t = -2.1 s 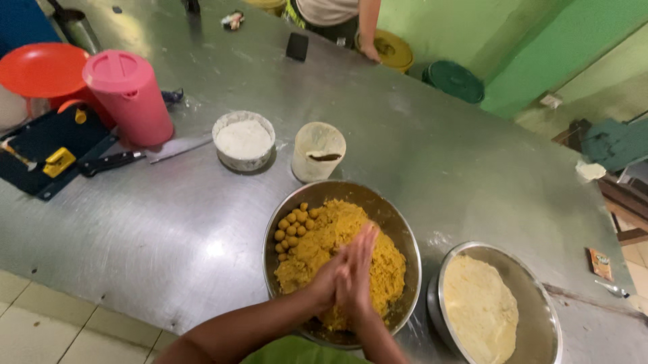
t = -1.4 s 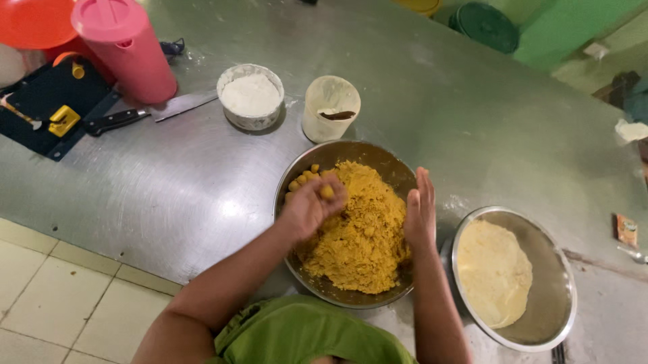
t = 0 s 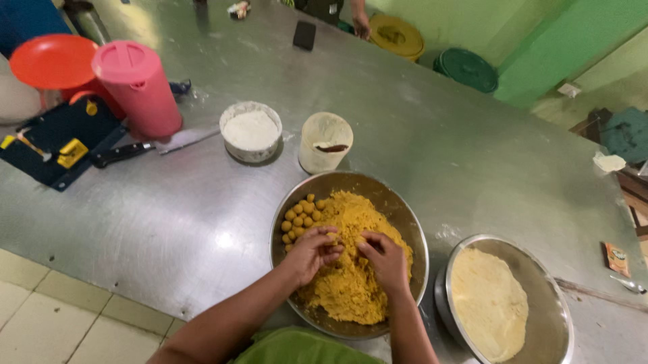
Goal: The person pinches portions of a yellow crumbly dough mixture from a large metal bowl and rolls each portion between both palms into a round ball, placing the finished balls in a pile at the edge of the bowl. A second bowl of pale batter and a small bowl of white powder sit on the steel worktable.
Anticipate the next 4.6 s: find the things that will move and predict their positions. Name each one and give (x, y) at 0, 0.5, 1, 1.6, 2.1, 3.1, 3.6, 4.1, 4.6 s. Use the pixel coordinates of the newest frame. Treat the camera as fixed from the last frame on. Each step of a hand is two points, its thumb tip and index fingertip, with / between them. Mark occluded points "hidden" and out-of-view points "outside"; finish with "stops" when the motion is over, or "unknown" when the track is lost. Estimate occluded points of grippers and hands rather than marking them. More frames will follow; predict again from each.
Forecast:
small yellow dough ball: (360, 241) (355, 262) hidden hidden hidden (345, 224) hidden hidden hidden
left hand: (330, 233)/(335, 228) (349, 244)/(361, 237) (335, 225)/(362, 227) (337, 221)/(366, 220) (347, 228)/(369, 227) (323, 208)/(351, 203) (314, 219)/(319, 201) (336, 266)/(344, 256) (330, 248)/(338, 239)
right hand: (362, 242)/(361, 235) (361, 236)/(366, 210) (348, 242)/(354, 213) (345, 238)/(358, 207) (360, 235)/(368, 207) (346, 241)/(352, 214) (377, 229)/(381, 211) (343, 244)/(333, 219) (350, 225)/(349, 223)

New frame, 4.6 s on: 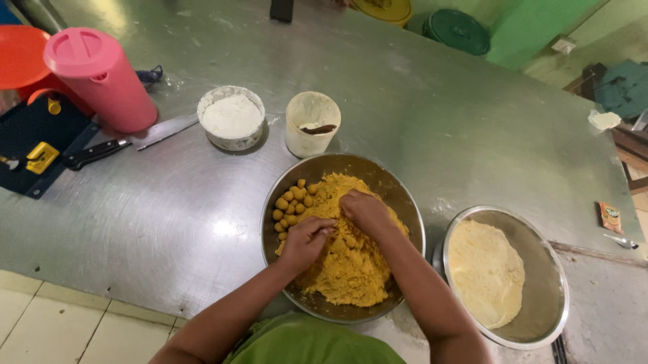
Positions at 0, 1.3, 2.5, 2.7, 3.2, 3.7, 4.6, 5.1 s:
left hand: (325, 232)/(332, 223) (341, 231)/(348, 229) (346, 217)/(365, 216) (338, 209)/(368, 206) (347, 220)/(362, 215) (335, 211)/(370, 213) (331, 215)/(362, 220) (329, 214)/(368, 215)
right hand: (344, 207)/(343, 205) (340, 256)/(343, 244) (352, 220)/(360, 189) (347, 229)/(350, 196) (353, 227)/(361, 198) (352, 234)/(360, 203) (343, 232)/(352, 203) (347, 231)/(361, 199)

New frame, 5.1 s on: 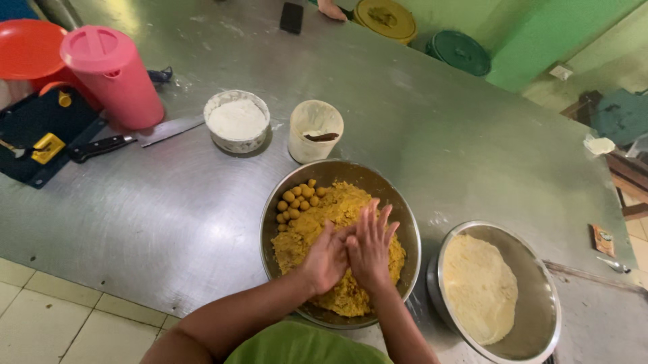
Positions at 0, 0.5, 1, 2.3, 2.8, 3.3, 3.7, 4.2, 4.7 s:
small yellow dough ball: hidden (329, 220) (337, 242) hidden hidden hidden hidden hidden hidden
left hand: (327, 220)/(365, 224) (310, 200)/(341, 200) (337, 225)/(350, 223) (324, 241)/(335, 235) (319, 222)/(326, 217) (351, 227)/(363, 231) (326, 224)/(354, 226) (328, 228)/(351, 225) (335, 226)/(361, 228)
right hand: (344, 239)/(360, 207) (363, 221)/(370, 195) (333, 249)/(351, 231) (331, 229)/(324, 223) (346, 225)/(338, 216) (349, 231)/(352, 205) (333, 236)/(341, 207) (339, 237)/(349, 209) (351, 224)/(364, 198)

